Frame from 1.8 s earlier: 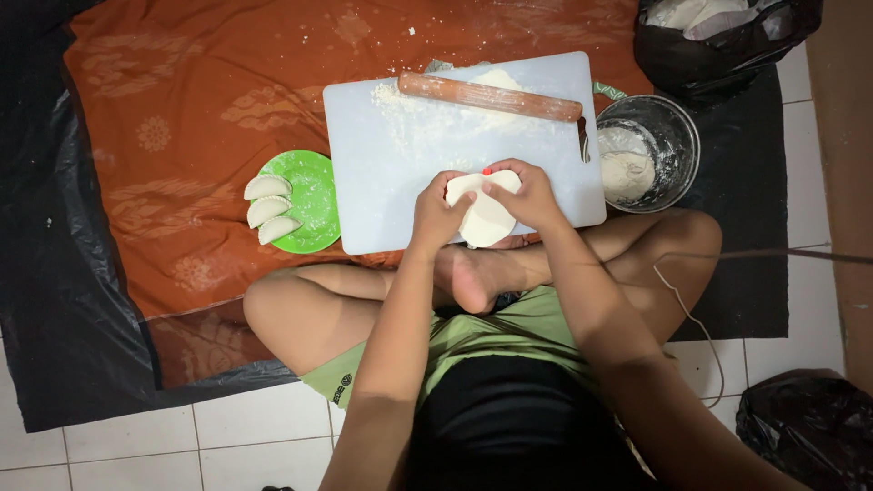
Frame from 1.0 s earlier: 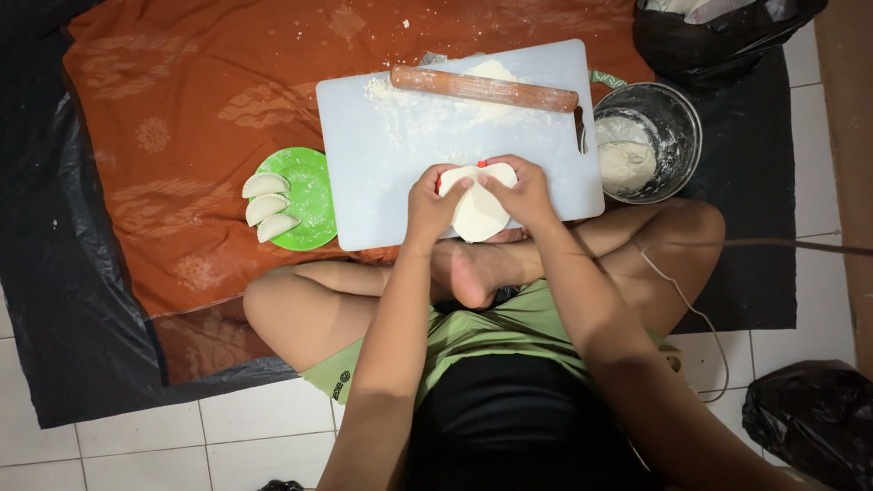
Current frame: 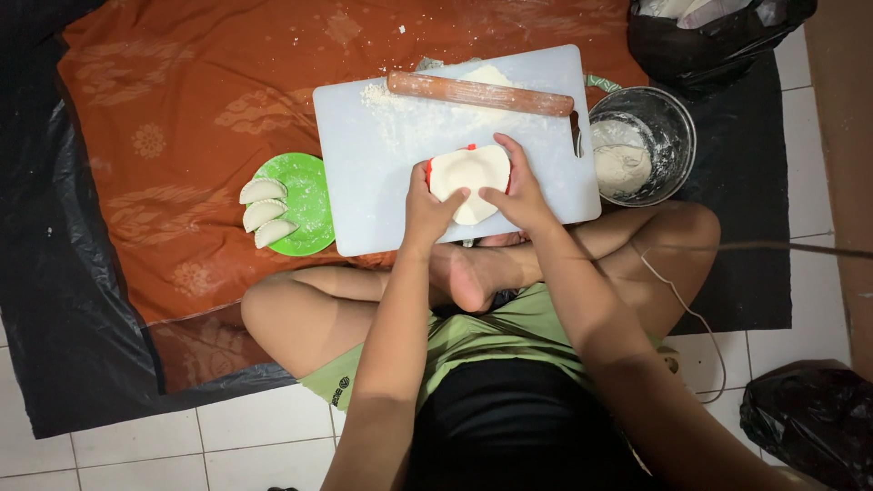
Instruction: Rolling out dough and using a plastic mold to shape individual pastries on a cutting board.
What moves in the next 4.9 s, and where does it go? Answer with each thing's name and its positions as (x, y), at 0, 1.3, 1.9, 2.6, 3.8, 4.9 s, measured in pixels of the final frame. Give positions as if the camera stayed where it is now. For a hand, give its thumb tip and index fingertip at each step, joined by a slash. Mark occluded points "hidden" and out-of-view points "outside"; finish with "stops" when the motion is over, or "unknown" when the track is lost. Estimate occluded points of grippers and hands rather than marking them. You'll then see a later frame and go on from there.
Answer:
left hand: (469, 191)/(439, 162) (458, 188)/(441, 170) (464, 180)/(456, 178) (458, 180)/(447, 169) (467, 186)/(444, 168) (455, 179)/(446, 176)
right hand: (487, 192)/(503, 133) (482, 183)/(488, 167) (487, 185)/(483, 162) (475, 180)/(492, 159) (486, 194)/(502, 139) (481, 190)/(493, 147)

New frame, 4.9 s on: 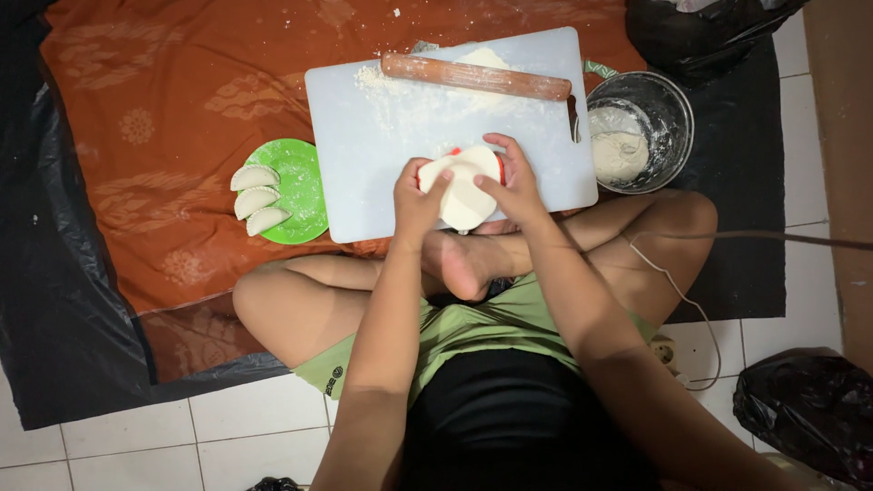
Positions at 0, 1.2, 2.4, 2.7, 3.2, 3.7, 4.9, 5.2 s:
red plastic dumpling mold: (460, 173) (483, 190) (453, 168) (438, 137) (429, 138) (448, 155) (462, 155) (455, 164)
white dough pastry: (462, 185) (486, 175) hidden hidden hidden hidden (436, 152) (423, 159)
strip of dough trimmings: hidden hidden (491, 158) (487, 142) (491, 164) (509, 142) stops
left hand: (447, 168)/(438, 165) (499, 199)/(480, 173) (467, 178)/(450, 157) (435, 139)/(414, 121) (417, 140)/(409, 123) (433, 147)/(430, 125) (451, 165)/(417, 143) (436, 165)/(418, 140)
right hand: (473, 180)/(486, 136) (549, 140)/(491, 165) (497, 162)/(503, 145) (486, 155)/(486, 127) (470, 168)/(470, 149) (479, 160)/(470, 133) (477, 180)/(485, 179) (472, 187)/(479, 185)

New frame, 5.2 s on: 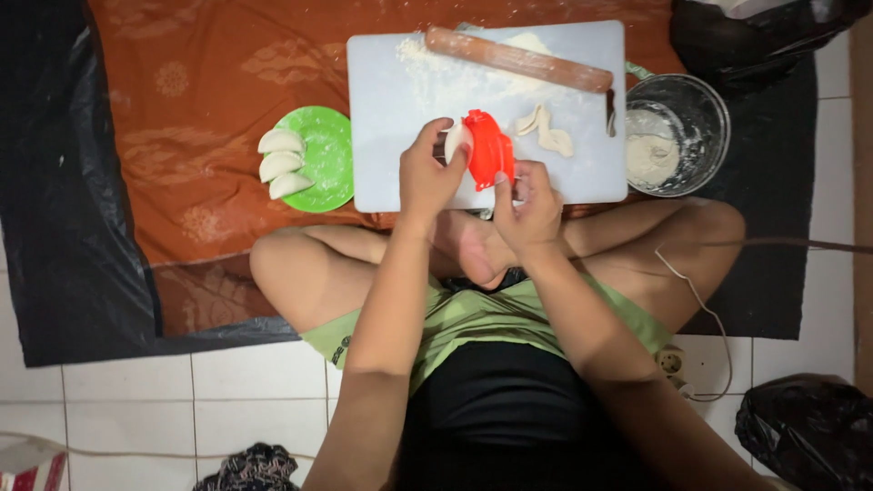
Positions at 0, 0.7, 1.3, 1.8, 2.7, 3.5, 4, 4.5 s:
red plastic dumpling mold: (487, 150) (456, 159) (450, 164) (451, 166) (393, 110) (419, 84) stops
white dough pastry: (454, 143) (288, 147) (289, 136) (293, 125) stops
strip of dough trimmings: (544, 130) (544, 130) (544, 130) (544, 130) (525, 116) (555, 133) stops
left hand: (467, 150)/(451, 123) (304, 137)/(290, 137) (291, 130)/(280, 125) (252, 103)/(250, 113) (385, 117)/(358, 105) (561, 161)/(550, 116) (566, 140)/(560, 124) (562, 136)/(562, 127)
right hand: (501, 175)/(508, 173) (494, 167)/(499, 161) (491, 173)/(498, 168) (492, 175)/(498, 169) (502, 128)/(540, 96) (683, 103)/(701, 86) (643, 148)/(661, 134) (669, 146)/(668, 133)

